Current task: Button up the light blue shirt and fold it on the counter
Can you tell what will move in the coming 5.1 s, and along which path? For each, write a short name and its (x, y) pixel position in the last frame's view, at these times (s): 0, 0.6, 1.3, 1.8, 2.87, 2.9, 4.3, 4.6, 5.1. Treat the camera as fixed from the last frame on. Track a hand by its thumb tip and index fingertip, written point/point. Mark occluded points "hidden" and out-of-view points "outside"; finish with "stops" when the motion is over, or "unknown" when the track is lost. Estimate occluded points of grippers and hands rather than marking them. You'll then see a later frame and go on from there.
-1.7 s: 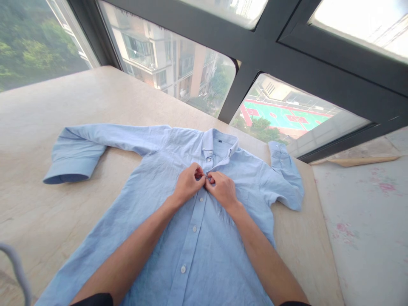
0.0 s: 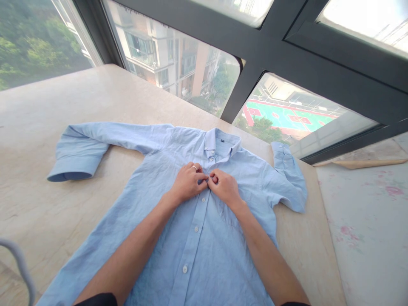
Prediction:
light blue button-up shirt: (196, 219) (196, 220) (196, 219) (201, 200) stops
left hand: (205, 181)/(208, 180) (205, 183)/(208, 184) (204, 170)/(210, 166) (208, 150)/(217, 154) (211, 158)/(219, 156) (211, 159)/(219, 156) (212, 158)/(215, 160) (212, 157)/(214, 155) (214, 156)/(214, 156)
right hand: (211, 179)/(209, 178) (214, 176)/(213, 173) (226, 170)/(227, 153) (228, 168)/(234, 154) (226, 162)/(222, 146) (227, 160)/(221, 145) (219, 159)/(214, 162) stops

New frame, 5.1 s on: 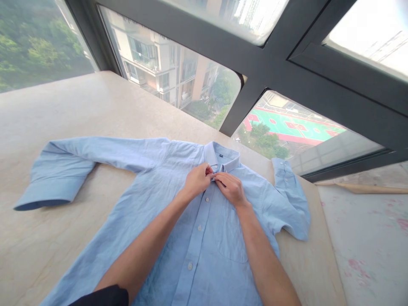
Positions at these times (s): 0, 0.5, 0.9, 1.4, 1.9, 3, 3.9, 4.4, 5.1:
left hand: (212, 175)/(212, 175) (212, 183)/(216, 173) (210, 179)/(213, 175) (210, 178)/(209, 174) (212, 178)/(203, 172) (209, 180)/(209, 180) stops
right hand: (217, 179)/(211, 180) (216, 179)/(211, 178) (215, 179)/(211, 173) (215, 179)/(210, 172) (216, 179)/(211, 168) (215, 180)/(210, 166) (217, 178)/(213, 167) (217, 178)/(215, 167) (216, 177)/(213, 163)

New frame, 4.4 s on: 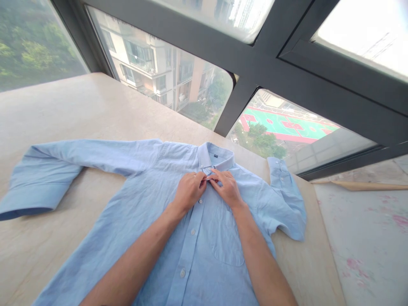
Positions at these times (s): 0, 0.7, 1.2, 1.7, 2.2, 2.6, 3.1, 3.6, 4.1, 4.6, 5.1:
left hand: (203, 181)/(205, 181) (203, 180)/(203, 180) (205, 180)/(204, 180) (203, 180)/(205, 176) (203, 178)/(206, 177) (201, 178)/(205, 179) (203, 178)/(208, 177) (202, 177)/(207, 172) (199, 176)/(208, 170) (198, 169)/(207, 164) (205, 165)/(210, 168)
right hand: (211, 180)/(208, 169) (210, 179)/(207, 164) (211, 176)/(206, 166) (211, 179)/(209, 181) (208, 180)/(206, 181) (208, 181)/(207, 181) (208, 181)/(207, 179) (206, 175)/(209, 180) (216, 171)/(214, 156) (219, 172)/(214, 172) (220, 172)/(215, 173)

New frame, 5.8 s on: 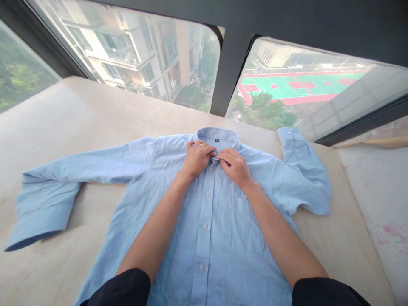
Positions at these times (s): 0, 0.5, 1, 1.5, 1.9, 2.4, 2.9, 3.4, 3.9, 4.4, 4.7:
left hand: (211, 152)/(216, 153) (207, 154)/(217, 154) (208, 155)/(216, 154) (210, 155)/(215, 153) (209, 156)/(213, 153) (209, 156)/(214, 153) (211, 164)/(217, 148) (208, 162)/(217, 150) (213, 159)/(214, 160) stops

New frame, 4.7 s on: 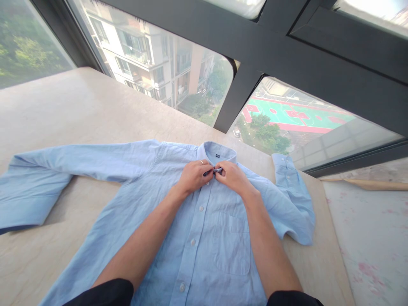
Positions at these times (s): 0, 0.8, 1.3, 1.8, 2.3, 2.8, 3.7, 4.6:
left hand: (211, 172)/(212, 174) (210, 173)/(214, 175) (209, 172)/(212, 174) (210, 171)/(213, 173) (210, 171)/(212, 173) (210, 168)/(211, 170) (208, 167)/(212, 165) (207, 167)/(211, 166)
right hand: (217, 173)/(215, 172) (220, 173)/(214, 172) (219, 171)/(216, 158) (219, 170)/(218, 155) (218, 171)/(219, 153) (217, 170)/(215, 171) (213, 169)/(210, 173) (215, 168)/(211, 166)

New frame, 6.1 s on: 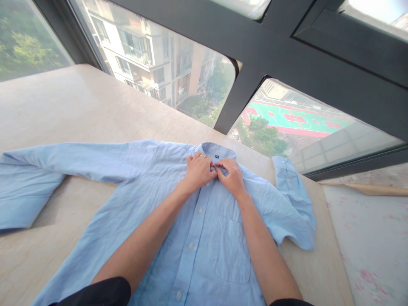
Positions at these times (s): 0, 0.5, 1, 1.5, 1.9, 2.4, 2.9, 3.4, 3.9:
left hand: (213, 170)/(211, 168) (213, 168)/(211, 168) (205, 162)/(212, 156) (204, 160)/(206, 162) (205, 159)/(206, 156) (213, 163)/(214, 151) (215, 163)/(212, 151) (208, 160)/(202, 146) (172, 200)/(167, 177)
right hand: (218, 168)/(214, 166) (218, 167)/(215, 167) (217, 167)/(212, 158) (220, 163)/(216, 166) (225, 162)/(221, 160) (222, 161)/(232, 149) stops

